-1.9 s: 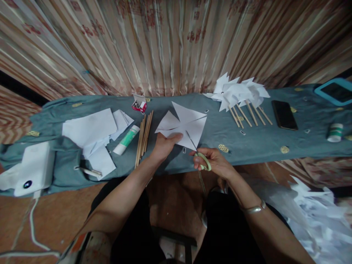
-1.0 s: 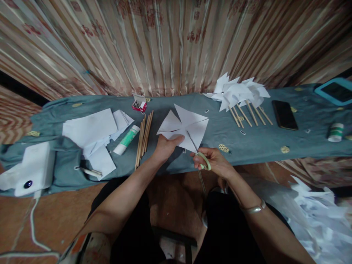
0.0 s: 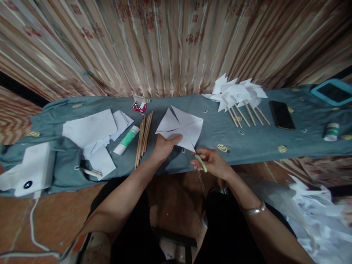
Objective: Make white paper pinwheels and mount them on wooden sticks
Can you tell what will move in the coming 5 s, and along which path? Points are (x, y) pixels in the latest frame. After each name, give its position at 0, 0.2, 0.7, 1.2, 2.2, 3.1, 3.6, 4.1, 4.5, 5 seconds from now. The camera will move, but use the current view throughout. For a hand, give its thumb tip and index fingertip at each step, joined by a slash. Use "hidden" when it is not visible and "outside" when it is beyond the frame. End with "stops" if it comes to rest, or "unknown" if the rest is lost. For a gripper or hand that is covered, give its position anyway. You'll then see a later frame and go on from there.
white paper square with diagonal cuts: (181, 127) (180, 125) (187, 136) (187, 133) stops
green-handled scissors: (198, 156) (203, 157) (223, 142) (219, 138) hidden (225, 140) stops
green and white glue stick: (127, 139) (127, 139) (127, 139) (127, 139) (131, 135) (204, 135) (209, 124) (201, 122) (195, 120) (191, 120)
white glue stick cap: (119, 150) (119, 150) (119, 150) (119, 150) (120, 144) (162, 147) (161, 142) (160, 137) stops
left hand: (183, 136)/(180, 127) (180, 134)/(177, 126) (188, 146)/(184, 137) (181, 147)/(174, 128) (129, 143)/(128, 137) (171, 149)/(167, 144) (169, 141)/(174, 130) (189, 153)/(190, 141) stops
right hand: (190, 164)/(192, 161) (198, 164)/(201, 158) (226, 148)/(232, 142) (220, 142)/(226, 137) (209, 136)/(207, 133) (201, 129)/(200, 135) (199, 126)/(202, 127) unknown

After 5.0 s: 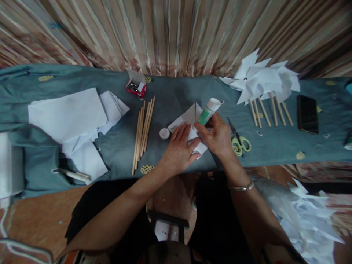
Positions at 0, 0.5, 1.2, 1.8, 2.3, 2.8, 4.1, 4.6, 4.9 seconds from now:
green and white glue stick: (206, 114) (204, 118) (210, 121) (208, 116) (203, 117) (209, 119) (238, 125) (216, 130) (212, 131)
white glue stick cap: (164, 133) (164, 133) (164, 133) (164, 133) (164, 133) (164, 133) (165, 133) (182, 138) (183, 135)
left hand: (198, 155)/(200, 140) (198, 154)/(200, 142) (199, 156)/(202, 141) (199, 156)/(202, 141) (199, 156)/(201, 142) (199, 156)/(202, 140) (170, 139)/(171, 126) (185, 144)/(180, 136) (186, 143)/(180, 133)
right hand: (194, 123)/(202, 122) (191, 127)/(199, 126) (198, 131)/(205, 128) (196, 125)/(203, 122) (192, 127)/(200, 126) (198, 128)/(204, 127) (238, 123)/(232, 126) (218, 130)/(215, 131) (213, 131)/(212, 132)

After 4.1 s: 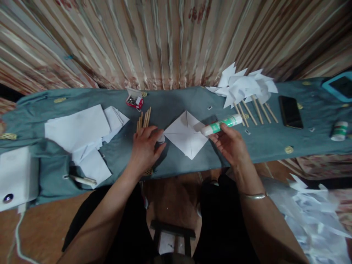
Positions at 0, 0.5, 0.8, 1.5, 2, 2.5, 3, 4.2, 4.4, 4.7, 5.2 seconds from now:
white paper square with diagonal cuts: (187, 133) (187, 133) (187, 133) (187, 133) (187, 133) (187, 133) (190, 133) (192, 142) stops
green and white glue stick: (222, 125) (203, 131) (199, 132) (193, 136) (178, 137) (156, 126) (159, 130) stops
white glue stick cap: (161, 138) (175, 140) (175, 137) (178, 139) (166, 146) (159, 143) (152, 140) stops
left hand: (165, 142)/(165, 131) (176, 145)/(173, 138) (177, 144)/(173, 136) (180, 148)/(176, 136) (176, 145)/(174, 137) (160, 136)/(156, 124) (184, 152)/(187, 149) (190, 159)/(193, 156) (189, 156)/(192, 155) stops
right hand: (220, 124)/(218, 126) (204, 131)/(202, 132) (199, 132)/(200, 133) (192, 136)/(193, 137) (175, 138)/(178, 137) (200, 139)/(198, 135) (203, 150)/(194, 143) (195, 153)/(196, 154) (195, 152)/(196, 153) (195, 152)/(197, 152) (197, 150)/(195, 149)

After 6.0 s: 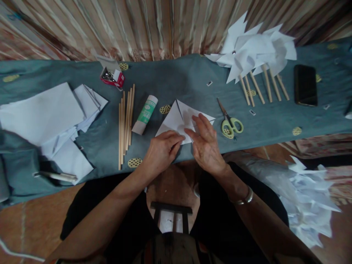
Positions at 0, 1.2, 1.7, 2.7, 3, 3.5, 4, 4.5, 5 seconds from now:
white paper square with diagonal cuts: (184, 127) (179, 128) (181, 131) (186, 140) (185, 140) (184, 140) (185, 139) (187, 138) (188, 137)
left hand: (182, 141)/(186, 141) (166, 134)/(173, 132) (184, 150)/(185, 145) (185, 159)/(186, 153) (184, 159)/(189, 151) (183, 156)/(185, 150) (180, 143)/(182, 133) (180, 140)/(184, 131) (179, 140)/(185, 132)
right hand: (194, 139)/(180, 130) (203, 135)/(196, 127) (205, 143)/(196, 137) (193, 144)/(192, 145) (192, 142)/(190, 144) (191, 142)/(190, 144) (192, 144)/(190, 145) (192, 145)/(189, 146) (197, 143)/(186, 138)

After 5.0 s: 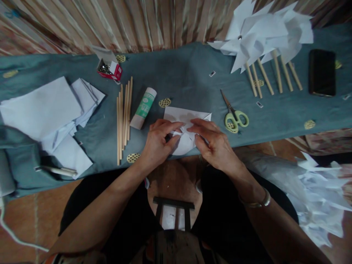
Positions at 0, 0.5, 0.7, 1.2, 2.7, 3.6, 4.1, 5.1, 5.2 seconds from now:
left hand: (179, 135)/(185, 126) (181, 135)/(185, 125) (181, 134)/(184, 123) (180, 133)/(184, 122) (181, 137)/(184, 137) (182, 138)/(183, 138) (182, 138)/(184, 138) stops
right hand: (197, 138)/(186, 133) (198, 138)/(184, 132) (198, 137)/(186, 132) (198, 137)/(185, 132) (194, 141)/(179, 134) (191, 141)/(190, 142) stops

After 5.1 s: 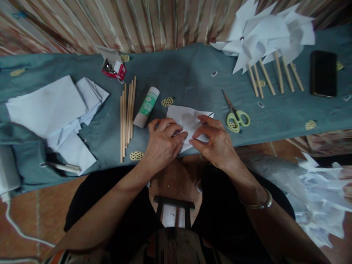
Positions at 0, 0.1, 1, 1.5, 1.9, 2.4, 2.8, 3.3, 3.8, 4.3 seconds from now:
right hand: (191, 139)/(192, 139) (191, 140)/(192, 139) (205, 133)/(197, 132) (221, 137)/(213, 129) (211, 124)/(210, 123) (200, 134)/(191, 130) (198, 137)/(189, 134) (197, 137)/(186, 135) stops

